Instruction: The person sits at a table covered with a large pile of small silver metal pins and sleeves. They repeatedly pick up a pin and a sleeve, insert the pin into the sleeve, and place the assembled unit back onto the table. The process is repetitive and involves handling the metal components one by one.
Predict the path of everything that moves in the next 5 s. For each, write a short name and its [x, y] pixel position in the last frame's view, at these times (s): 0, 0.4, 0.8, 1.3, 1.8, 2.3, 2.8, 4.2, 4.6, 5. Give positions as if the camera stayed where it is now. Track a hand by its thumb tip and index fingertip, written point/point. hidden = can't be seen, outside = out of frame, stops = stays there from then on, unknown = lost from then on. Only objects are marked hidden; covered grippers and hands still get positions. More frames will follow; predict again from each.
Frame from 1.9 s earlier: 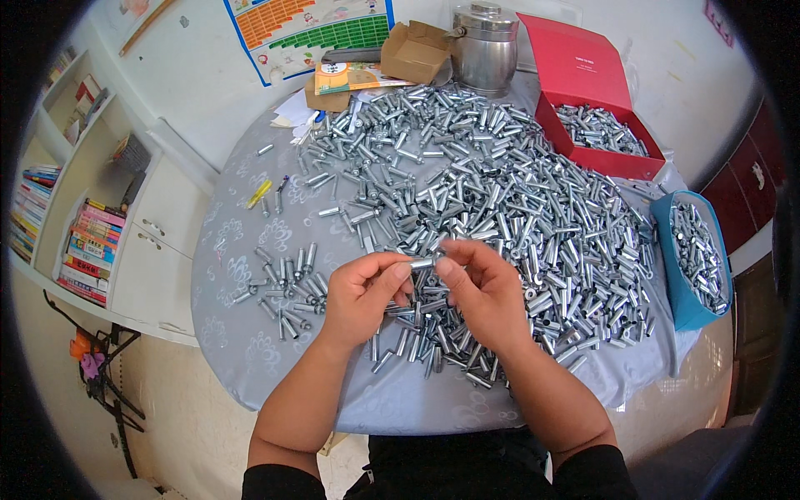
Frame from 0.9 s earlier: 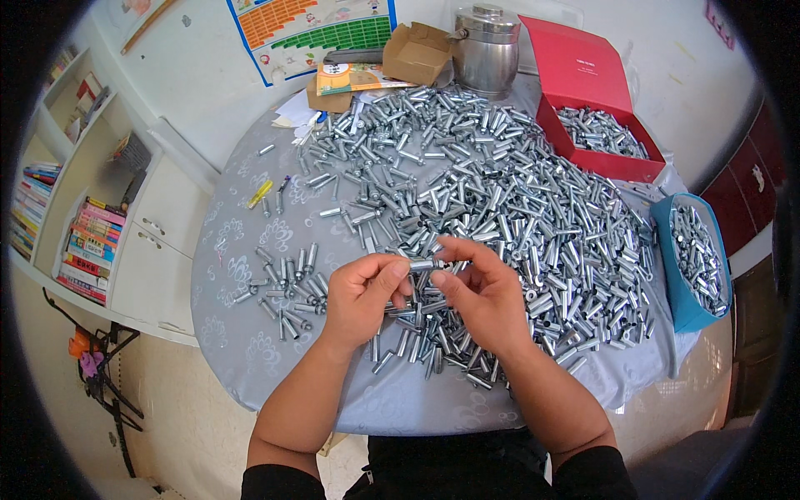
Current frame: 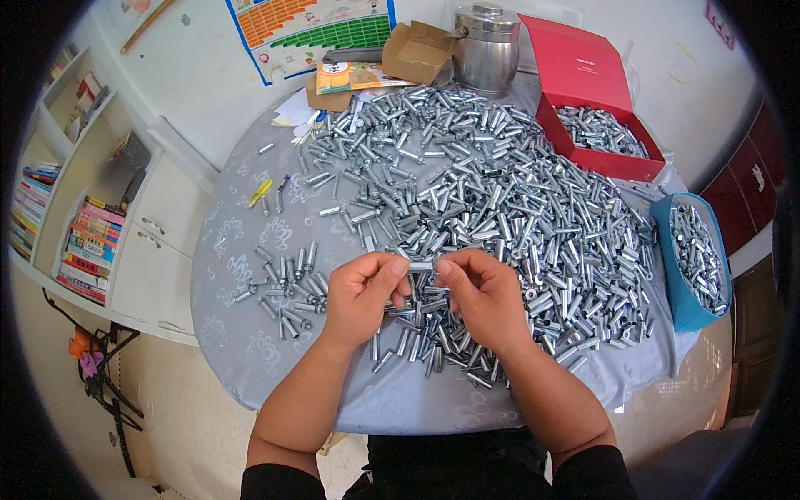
silver metal sleeve with pin: [421, 266] [422, 265] [420, 266] [421, 269] [423, 265] [400, 256] [370, 247] hidden hidden hidden
left hand: [398, 261]/[407, 268] [400, 262]/[409, 269] [398, 261]/[408, 269] [398, 262]/[406, 272] [403, 265]/[410, 261] [390, 256]/[395, 255] [365, 247]/[365, 244] [404, 273]/[409, 255] [390, 261]/[397, 255] [398, 267]/[406, 261]
right hand: [441, 269]/[439, 262] [442, 270]/[441, 256] [441, 271]/[439, 259] [437, 283]/[439, 258] [442, 275]/[441, 260] [462, 253]/[468, 238] [466, 251]/[464, 252] [440, 270]/[437, 280] [436, 276]/[436, 257] [431, 284]/[432, 267]

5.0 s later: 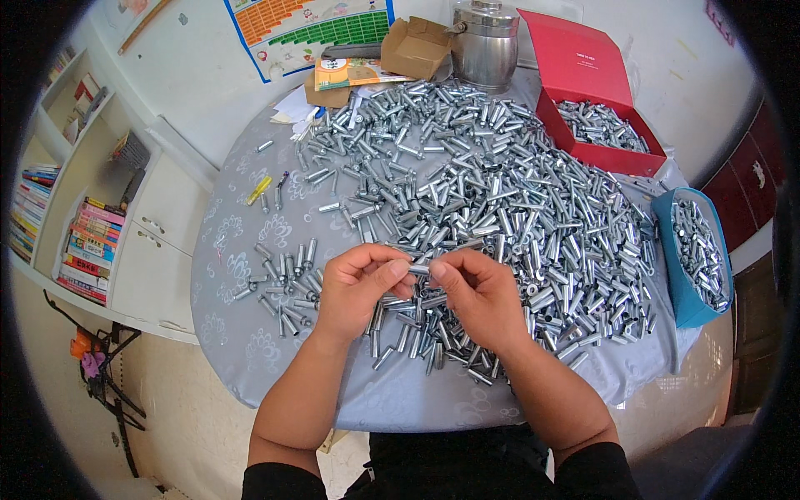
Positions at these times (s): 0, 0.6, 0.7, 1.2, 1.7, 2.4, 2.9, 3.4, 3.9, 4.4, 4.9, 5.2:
silver metal sleeve with pin: [419, 269] [419, 266] [420, 263] [420, 267] [421, 264] [420, 264] [419, 260] [419, 267] [415, 260] [406, 254] [392, 254] [365, 247]
right hand: [431, 280]/[432, 263] [434, 272]/[435, 261] [436, 269]/[437, 257] [435, 276]/[436, 262] [439, 270]/[439, 255] [440, 269]/[439, 259] [435, 276]/[439, 248] [431, 283]/[434, 266] [439, 275]/[439, 259] [450, 259]/[454, 247] [457, 257]/[455, 248] [495, 237]/[501, 220]

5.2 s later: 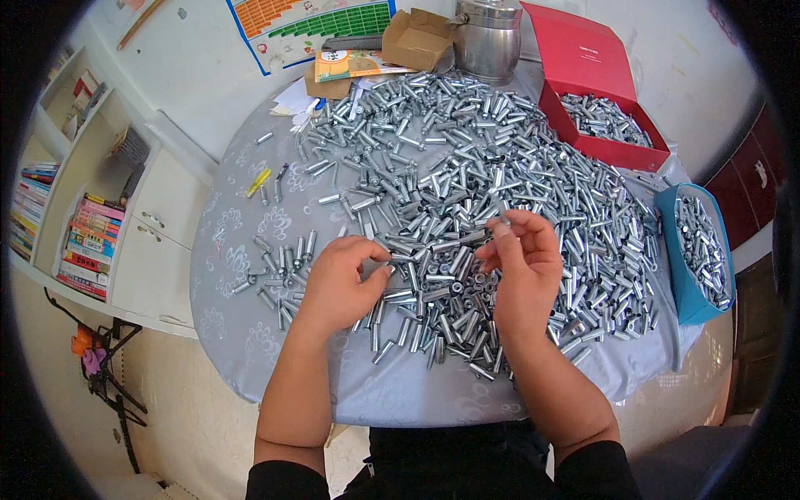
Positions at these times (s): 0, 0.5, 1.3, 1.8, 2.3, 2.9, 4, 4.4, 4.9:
silver metal sleeve with pin: [363, 239] [323, 229] stops
silver metal sleeve with pin: hidden hidden [388, 295] [411, 257] [419, 270] [415, 262] [418, 261] [416, 262] [424, 258]
left hand: [379, 264]/[380, 254] [349, 263]/[347, 254] [389, 303]/[390, 286] [407, 280]/[411, 248] [416, 285]/[408, 272] [410, 280]/[412, 259] [395, 257]/[402, 251] [391, 255]/[398, 251] [399, 259]/[405, 255]
right hand: [497, 229]/[502, 211] [473, 242]/[469, 228] [463, 246]/[460, 238] [444, 258]/[442, 254] [432, 271]/[431, 266] [444, 257]/[445, 262] [438, 265]/[437, 250] stops

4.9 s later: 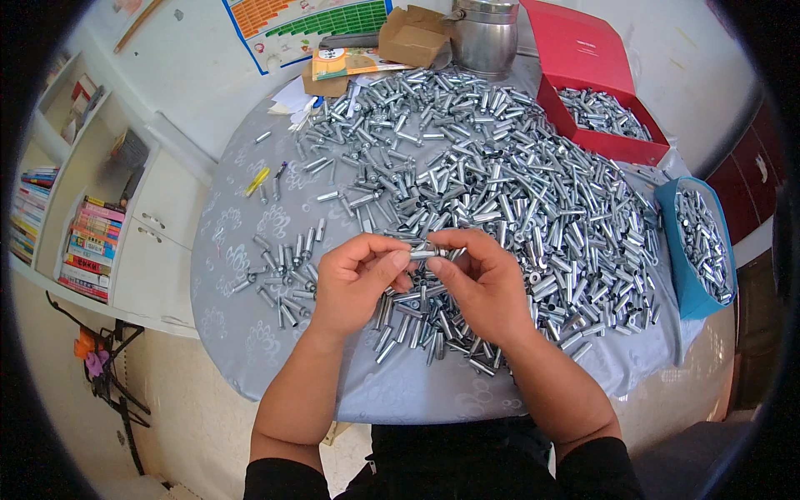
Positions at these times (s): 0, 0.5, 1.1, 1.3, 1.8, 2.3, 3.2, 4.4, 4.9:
silver metal sleeve with pin: [422, 254] [416, 254] [413, 253] [415, 250] [415, 249] [403, 247] [425, 250] hidden hidden
silver metal sleeve with pin: hidden hidden hidden hidden hidden hidden hidden [360, 298] [400, 267]
left hand: [398, 254]/[403, 250] [391, 251]/[398, 248] [389, 250]/[396, 247] [391, 249]/[398, 246] [389, 247]/[397, 243] [379, 239]/[388, 243] [393, 249]/[394, 247] [363, 313]/[359, 290] [398, 280]/[395, 261]
right hand: [435, 263]/[436, 247] [434, 262]/[434, 248] [433, 261]/[432, 249] [433, 262]/[434, 246] [437, 258]/[436, 243] [438, 260]/[441, 239] [438, 262]/[440, 242] [485, 226]/[480, 214] [441, 256]/[438, 247]

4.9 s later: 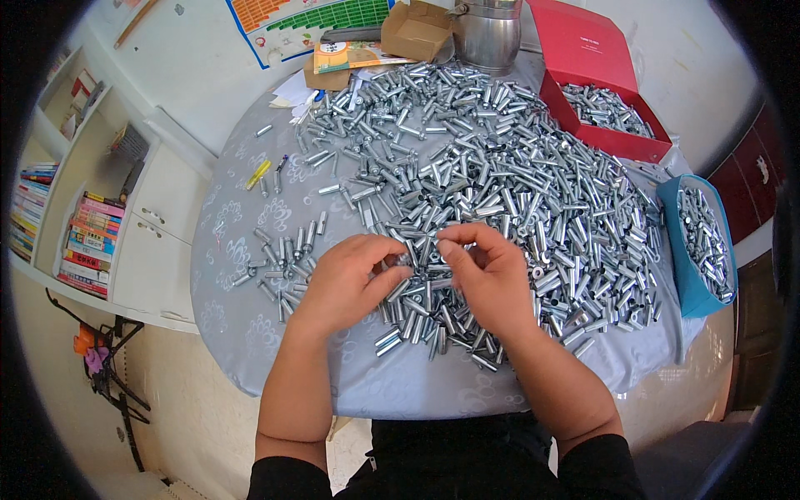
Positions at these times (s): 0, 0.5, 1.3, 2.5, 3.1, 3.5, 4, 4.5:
silver metal sleeve with pin: [402, 260] [416, 253] [420, 250] [415, 249] [414, 251] [411, 253] [416, 258] [415, 249]
left hand: [401, 273]/[398, 254] [416, 273]/[417, 239] [404, 258]/[405, 244] [396, 244]/[395, 240] [395, 246]/[394, 242] [391, 249]/[391, 243] [393, 251]/[392, 248] [399, 256]/[402, 244]
right hand: [445, 249]/[442, 240] [429, 262]/[431, 258] [440, 252]/[436, 243] [432, 265]/[433, 249] [434, 256]/[434, 245] [432, 264]/[430, 251] [429, 271]/[430, 248] [454, 251]/[457, 224]

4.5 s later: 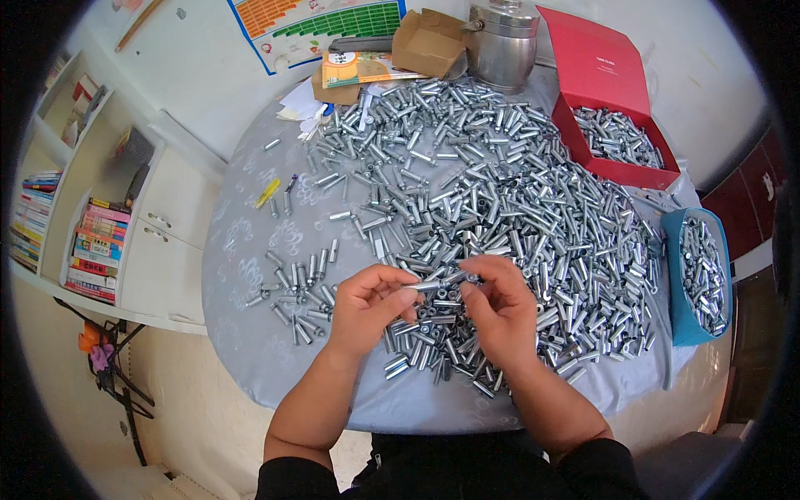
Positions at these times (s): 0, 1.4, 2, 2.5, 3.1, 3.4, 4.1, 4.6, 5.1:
silver metal sleeve with pin: hidden hidden [363, 318] [386, 282] [422, 290] [430, 296] stops
left hand: [410, 293]/[412, 281] [401, 280]/[404, 266] [357, 319]/[352, 304] [391, 297]/[388, 273] [410, 293]/[415, 279] [407, 297]/[415, 286] stops
right hand: [461, 290]/[465, 265] [468, 283]/[465, 277] [496, 274]/[498, 253] [467, 283]/[461, 274] [445, 297]/[444, 291] [448, 298]/[448, 282] [445, 305]/[444, 288] [446, 299]/[446, 280] [445, 302]/[446, 280]

